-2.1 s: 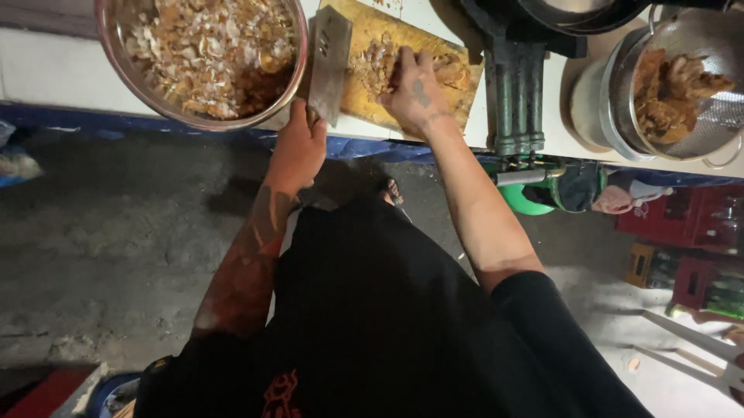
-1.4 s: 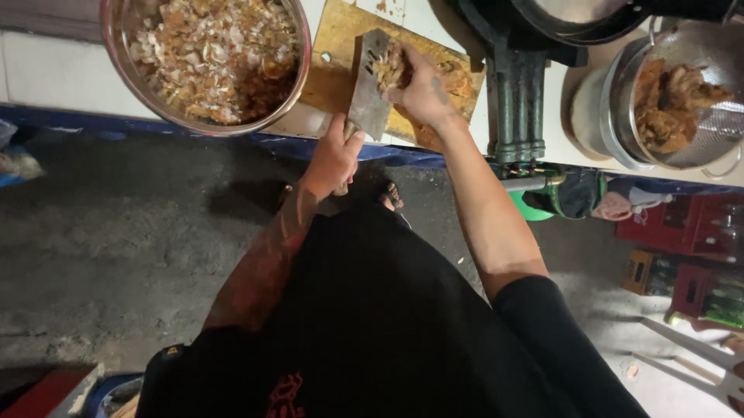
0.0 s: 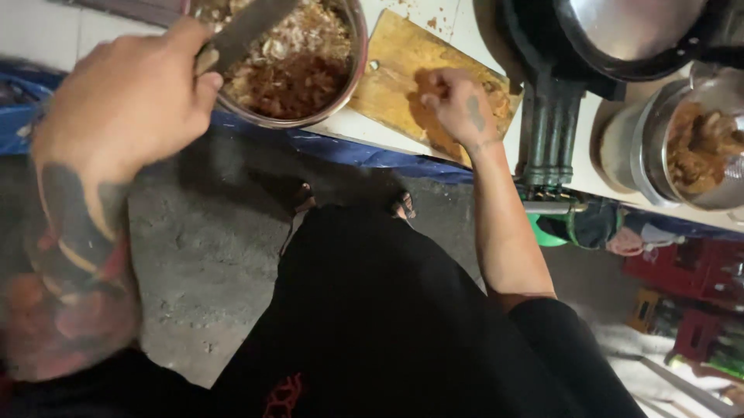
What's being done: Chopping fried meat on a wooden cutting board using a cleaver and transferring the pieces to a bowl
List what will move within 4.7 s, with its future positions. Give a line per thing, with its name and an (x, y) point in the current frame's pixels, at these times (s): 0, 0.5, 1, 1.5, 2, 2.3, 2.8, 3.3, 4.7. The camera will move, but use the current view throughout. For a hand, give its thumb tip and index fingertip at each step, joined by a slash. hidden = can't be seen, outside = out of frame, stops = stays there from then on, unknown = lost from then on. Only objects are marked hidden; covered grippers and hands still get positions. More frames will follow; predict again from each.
steel cleaver: (248, 29) (397, 86) (422, 105) (289, 60) (273, 33) (302, 16) (291, 48) (259, 62) (336, 35)
left hand: (215, 81)/(202, 63) (364, 146)/(354, 120) (397, 143)/(390, 144) (257, 123)/(246, 108) (226, 107)/(235, 61) (238, 89)/(262, 51) (235, 112)/(253, 61) (210, 118)/(212, 87) (319, 128)/(300, 99)
right hand: (423, 96)/(430, 88) (422, 131)/(423, 124) (452, 100)/(447, 97) (363, 63)/(360, 60) (341, 86)/(355, 64) (342, 85)/(357, 58) (346, 88)/(356, 64) (347, 81)/(365, 63) (436, 112)/(446, 87)

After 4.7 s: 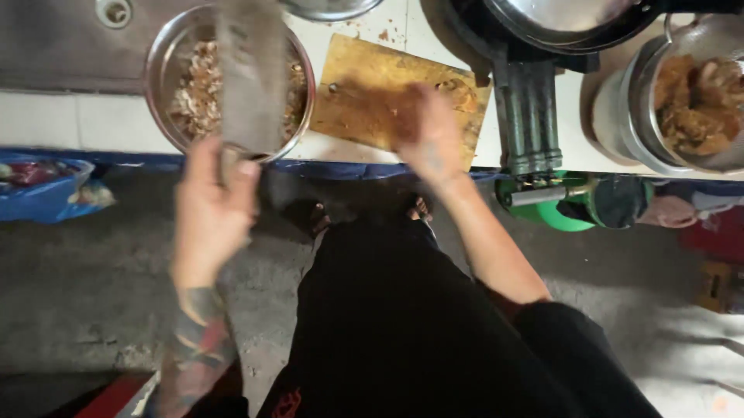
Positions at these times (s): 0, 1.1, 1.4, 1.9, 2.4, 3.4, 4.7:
steel cleaver: (251, 75) (369, 96) (372, 87) stops
piece of fried meat: (457, 94) (415, 95) (422, 93) (404, 97) (400, 103) (394, 104) (398, 114)
left hand: (251, 163)/(234, 139) (355, 155)/(349, 132) (360, 144)/(352, 136) (358, 147)/(351, 138) stops
right hand: (391, 120)/(395, 94) (430, 92)/(424, 95) (421, 107)/(432, 89) (408, 119)/(415, 94) (407, 119)/(410, 93) (400, 115)/(402, 96) (410, 127)/(393, 98)

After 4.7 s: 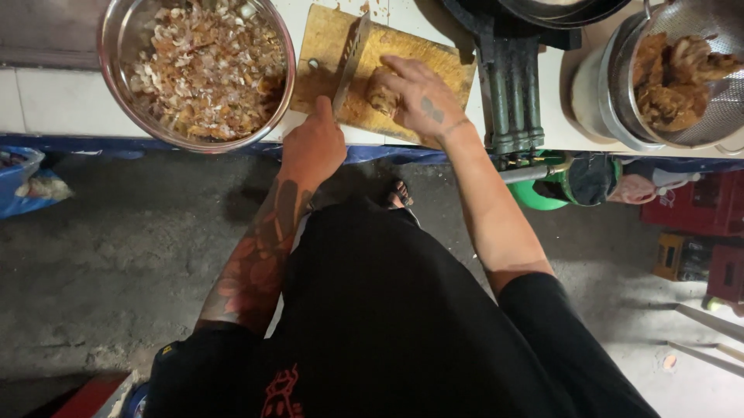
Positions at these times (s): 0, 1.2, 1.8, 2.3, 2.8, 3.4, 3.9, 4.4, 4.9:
steel cleaver: (351, 63) (381, 90) (384, 54) (389, 84) (401, 57) (397, 61) (394, 55) (391, 66) (374, 81)
left hand: (337, 126)/(329, 115) (352, 149)/(356, 136) (362, 119)/(357, 95) (360, 146)/(356, 129) (371, 127)/(374, 108) (372, 124)/(374, 107) (371, 124)/(368, 95) (360, 130)/(361, 118) (357, 142)/(350, 113)
right hand: (395, 106)/(377, 76) (391, 89)/(398, 78) (392, 88)/(398, 69) (396, 88)/(399, 72) (398, 85)/(397, 80) (398, 83)/(402, 88) (399, 92)/(407, 71) (404, 86)/(414, 65) (404, 84)/(415, 67)

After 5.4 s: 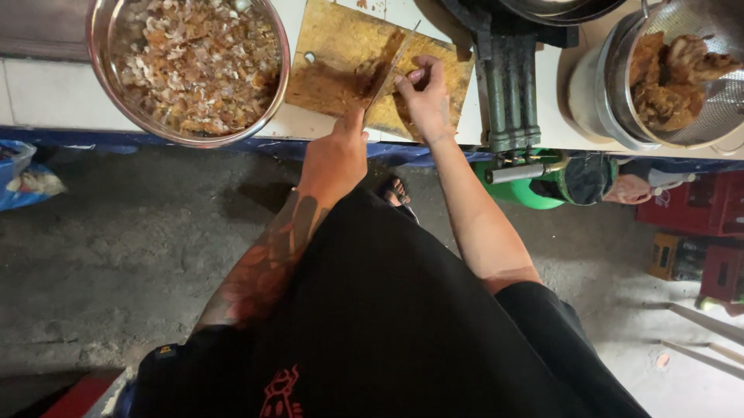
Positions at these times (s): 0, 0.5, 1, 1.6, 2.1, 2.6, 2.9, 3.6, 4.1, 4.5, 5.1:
steel cleaver: (389, 70) (391, 65) (380, 54) (369, 71) (374, 74) (373, 74) (363, 91) (355, 81) (365, 92) (362, 86) (369, 76)
piece of fried meat: (381, 81) (381, 81) (381, 81) (384, 79) (383, 82) (384, 80) (386, 79) (388, 85) (387, 85) (387, 85) (392, 92)
left hand: (365, 136)/(361, 110) (366, 131)/(363, 104) (358, 127)/(350, 99) (347, 141)/(339, 114) (350, 143)/(344, 117) (348, 142)/(344, 118) (327, 158)/(328, 137) (338, 153)/(330, 130) (344, 160)/(337, 135) (343, 157)/(336, 132) (351, 150)/(341, 123)
right hand: (400, 77)/(414, 64) (406, 79)/(417, 64) (412, 81)/(419, 65) (403, 80)/(405, 68) (402, 84)/(405, 74) (404, 81)/(406, 76) (412, 78)/(411, 77) (380, 101)/(393, 66) (401, 91)/(402, 76) (399, 91)/(398, 74) (412, 82)/(410, 93)

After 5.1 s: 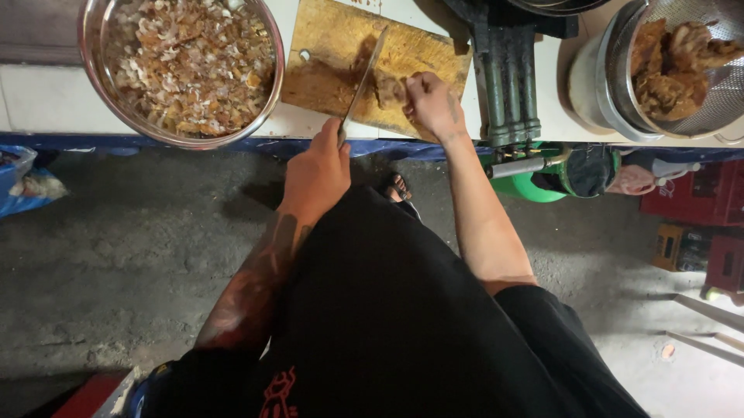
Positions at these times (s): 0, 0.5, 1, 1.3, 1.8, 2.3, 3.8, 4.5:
steel cleaver: (365, 74) (388, 52) (390, 55) (390, 63) (390, 52) (399, 53) (413, 58) (409, 75)
piece of fried meat: (389, 89) (388, 81) (391, 81) (387, 83) (387, 83) (384, 78) stops
left hand: (348, 149)/(338, 122) (365, 130)/(359, 100) (373, 125)/(366, 95) (369, 127)/(364, 100) (370, 124)/(364, 93) (378, 123)/(371, 92) (385, 127)/(379, 108) (383, 133)/(376, 119)
right hand: (409, 79)/(407, 90) (397, 96)/(406, 91) (397, 96)/(406, 91) (395, 97)/(405, 92) (395, 101)/(403, 92) (396, 101)/(404, 91) (402, 104)/(421, 78) (405, 106)/(424, 78)

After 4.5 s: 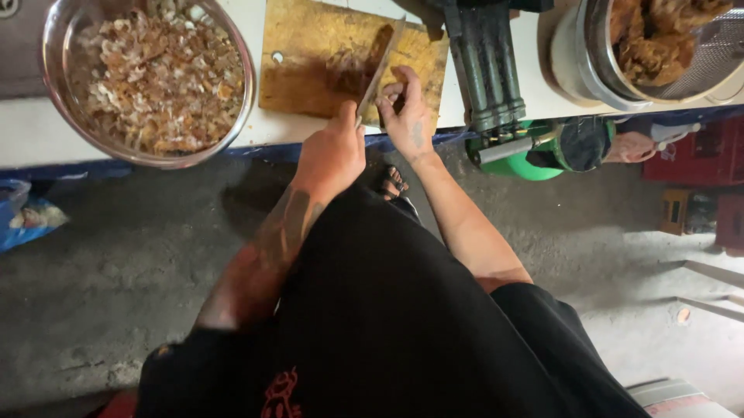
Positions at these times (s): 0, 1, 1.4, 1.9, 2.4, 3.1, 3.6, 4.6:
steel cleaver: (381, 67) (358, 47) (375, 72) (387, 67) (386, 64) (361, 44) (367, 66) (334, 48)
left hand: (362, 130)/(353, 116) (341, 119)/(335, 94) (346, 125)/(342, 107) (349, 125)/(345, 115) (350, 124)/(343, 109) (330, 97)/(323, 88) (338, 107)/(331, 98) (327, 121)/(314, 95)
right hand: (382, 99)/(398, 69) (382, 93)/(392, 72) (382, 96)/(394, 71) (388, 96)/(402, 72) (389, 95)/(403, 73) (388, 82)/(388, 78) (397, 85)/(412, 73) (386, 110)/(405, 85)

